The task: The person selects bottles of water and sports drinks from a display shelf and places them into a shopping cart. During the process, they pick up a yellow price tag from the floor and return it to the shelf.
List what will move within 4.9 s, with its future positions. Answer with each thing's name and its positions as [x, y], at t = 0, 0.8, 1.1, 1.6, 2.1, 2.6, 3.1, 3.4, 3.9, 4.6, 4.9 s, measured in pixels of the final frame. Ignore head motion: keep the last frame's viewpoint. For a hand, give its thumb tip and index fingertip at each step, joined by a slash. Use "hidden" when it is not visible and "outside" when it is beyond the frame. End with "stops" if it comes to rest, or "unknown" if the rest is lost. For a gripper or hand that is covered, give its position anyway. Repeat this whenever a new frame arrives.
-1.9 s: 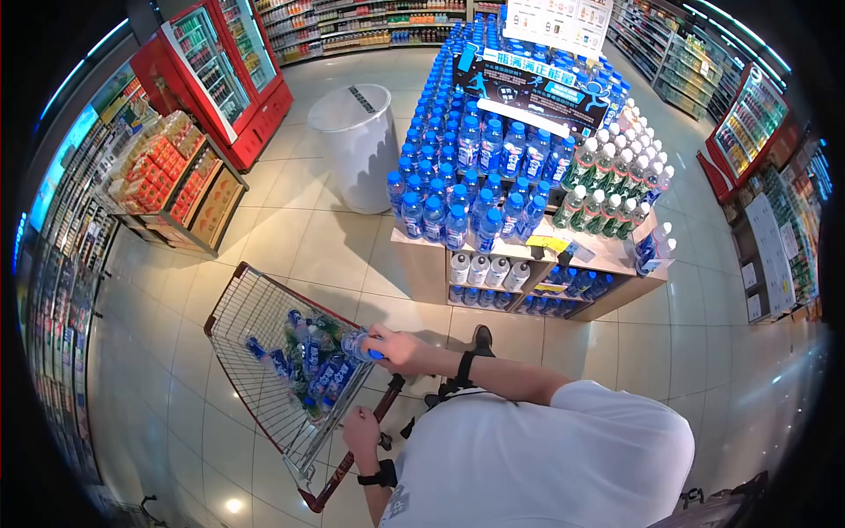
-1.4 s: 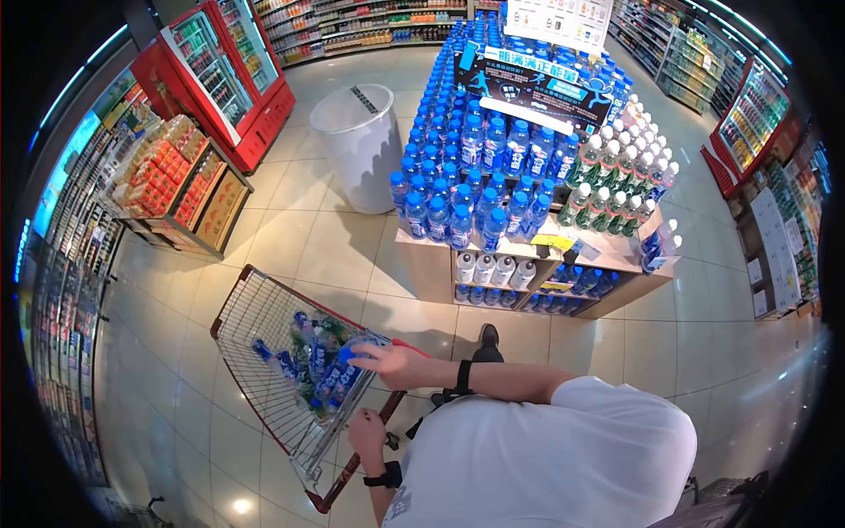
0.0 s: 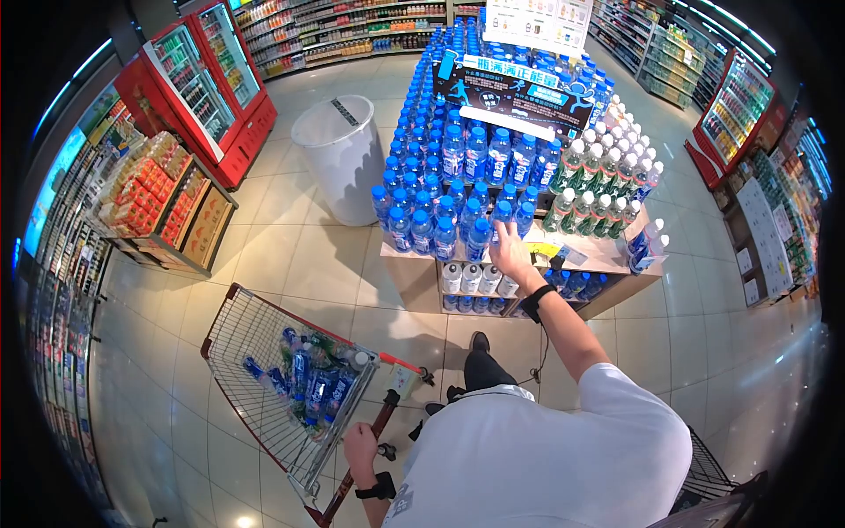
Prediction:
red-trimmed wire shopping cart: [296, 388] [297, 386] [298, 385] [297, 387] [296, 389] [293, 389] [294, 392] [284, 392] [281, 396] [275, 403] [273, 402]
blue-capped sports drink bottle: [478, 239] [477, 246] [478, 268] [464, 338] [385, 308] [359, 364] [347, 373] [325, 385] stops
right hand: [491, 247]/[496, 223] [471, 247]/[482, 233] [469, 266]/[480, 256] [457, 325]/[468, 314] [386, 314]/[403, 295] [367, 384]/[370, 364] [372, 379]/[357, 368] [373, 376]/[363, 376] [370, 372]/[367, 369] stops

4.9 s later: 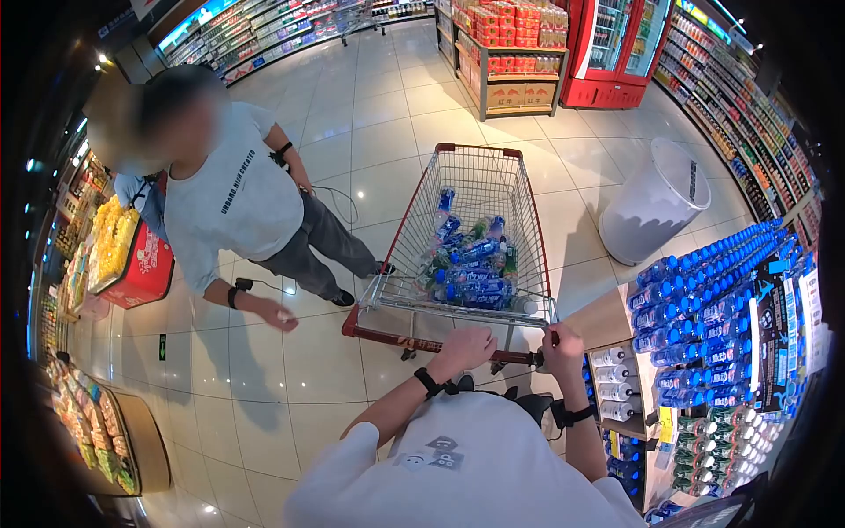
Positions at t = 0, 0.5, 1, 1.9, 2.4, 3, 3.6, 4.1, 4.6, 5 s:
red-trimmed wire shopping cart: [469, 246] [467, 245] [469, 243] [488, 252] [498, 251] [502, 250] [510, 247] [504, 249] stops
left hand: [495, 339]/[481, 343] [495, 339]/[484, 341] [495, 337]/[485, 339] [497, 330]/[488, 328] [495, 330]/[488, 330] [484, 327]/[478, 342] [474, 330]/[472, 341] [472, 318]/[464, 324] [470, 319]/[464, 321] [476, 317]/[469, 319]
right hand: [549, 333]/[550, 332] [547, 330]/[549, 328] [550, 325]/[552, 323] [555, 323]/[561, 318] [572, 322]/[576, 320] [604, 386]/[605, 386] [670, 341]/[683, 335] [664, 338]/[675, 331] [662, 340]/[673, 337] [660, 340]/[670, 337]

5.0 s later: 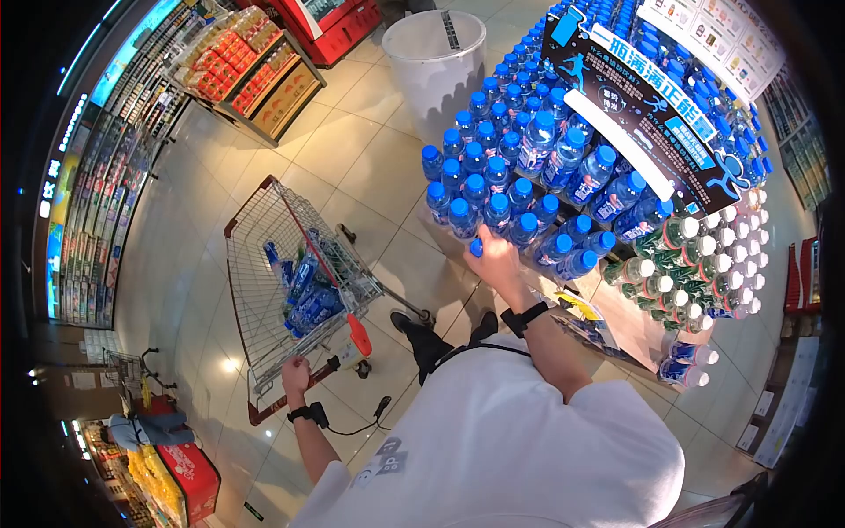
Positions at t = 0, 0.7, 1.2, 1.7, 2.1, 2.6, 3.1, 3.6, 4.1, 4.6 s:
blue-capped sports drink bottle: [477, 249] [448, 273] [411, 283] [405, 293] [411, 306] [396, 328] [335, 315] [284, 337] [290, 348] [309, 316]
left hand: [305, 361]/[306, 363] [299, 361]/[299, 361] [332, 339]/[325, 331] [390, 313]/[381, 289] [404, 331]/[404, 318] [407, 360]/[405, 337] [358, 343]/[355, 326] [273, 330]/[280, 327] [277, 342]/[284, 339] [309, 342]/[308, 340]
right hand: [471, 247]/[480, 234] [455, 257]/[464, 244] [448, 242]/[449, 248] [443, 249]/[442, 258] [433, 250]/[433, 263] [397, 289]/[388, 279] [409, 288]/[401, 284] [414, 286]/[408, 282] stops

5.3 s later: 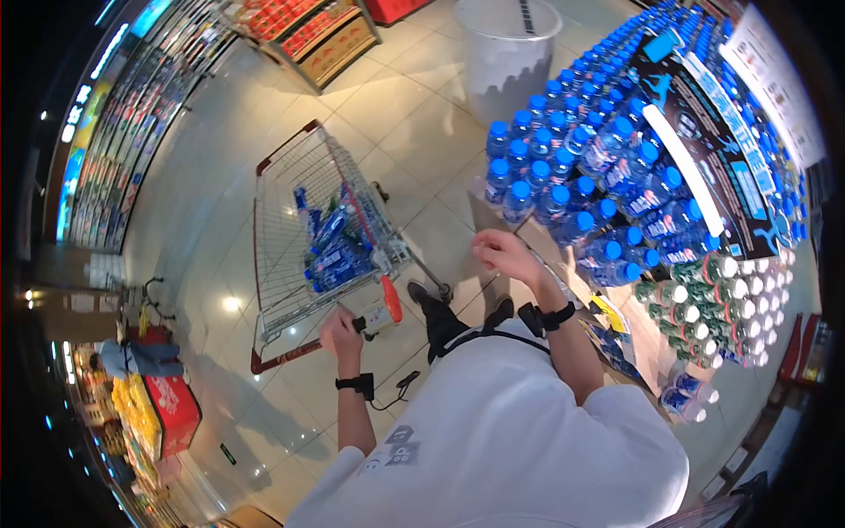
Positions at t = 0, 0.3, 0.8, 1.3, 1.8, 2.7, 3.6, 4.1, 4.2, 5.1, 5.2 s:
red-trimmed wire shopping cart: [321, 240] [320, 241] [326, 239] [327, 240] [327, 240] [329, 237] [312, 247] [295, 252] [293, 255] [268, 283] [266, 285]
blue-capped sports drink bottle: [615, 273] [615, 273] [616, 272] [613, 274] [613, 275] [641, 288] [606, 274] [513, 250] [498, 237] [357, 242] [336, 239]
left hand: [343, 312]/[347, 319] [342, 312]/[348, 318] [343, 312]/[349, 319] [345, 312]/[350, 318] [344, 311]/[350, 319] [346, 310]/[347, 309] [385, 286]/[383, 301] [395, 302]/[388, 309] [393, 305]/[385, 312] [335, 352]/[330, 359] [324, 348]/[320, 358]
right hand: [476, 252]/[473, 247] [528, 230]/[526, 217] [631, 261]/[642, 247] [625, 277]/[638, 262] [623, 275]/[636, 262] [650, 294]/[666, 282] [618, 261]/[624, 228] [500, 237]/[514, 203] [478, 232]/[492, 194] [342, 228]/[350, 210] [322, 213]/[329, 212]

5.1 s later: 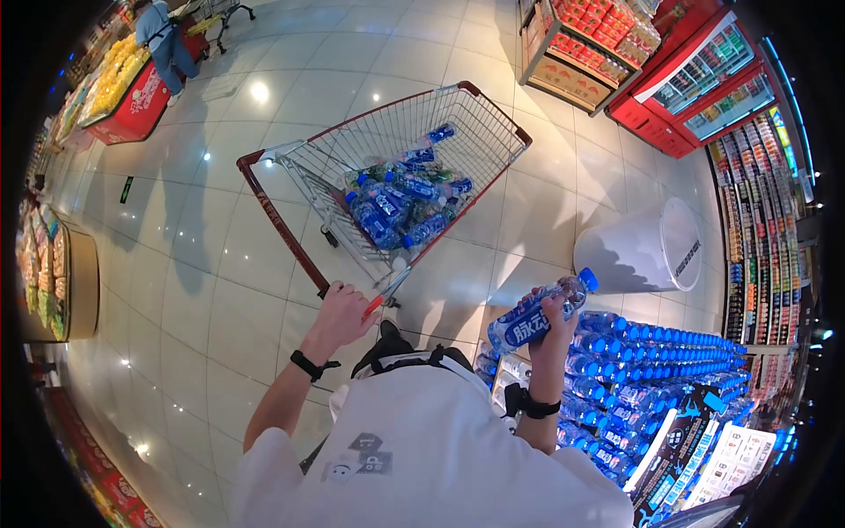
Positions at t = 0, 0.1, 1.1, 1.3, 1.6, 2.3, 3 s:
blue-capped sports drink bottle: [537, 314] [526, 289] [459, 133] [462, 143] [456, 155] [448, 139] [448, 139]
white-capped blue-label bottle: [415, 157] [415, 157] [415, 157] [415, 157] [415, 157] [417, 155] [451, 165]
left hand: [378, 316]/[362, 312] [371, 302]/[353, 300] [338, 249]/[313, 255] [337, 255]/[317, 261] [335, 259]/[320, 263] [332, 270]/[317, 273] [334, 262]/[316, 266]
right hand: [548, 299]/[554, 286] [549, 269]/[540, 262] [461, 153]/[450, 140] [464, 163]/[452, 154] [461, 162]/[455, 154] [424, 157]/[419, 149] [463, 166]/[449, 162]

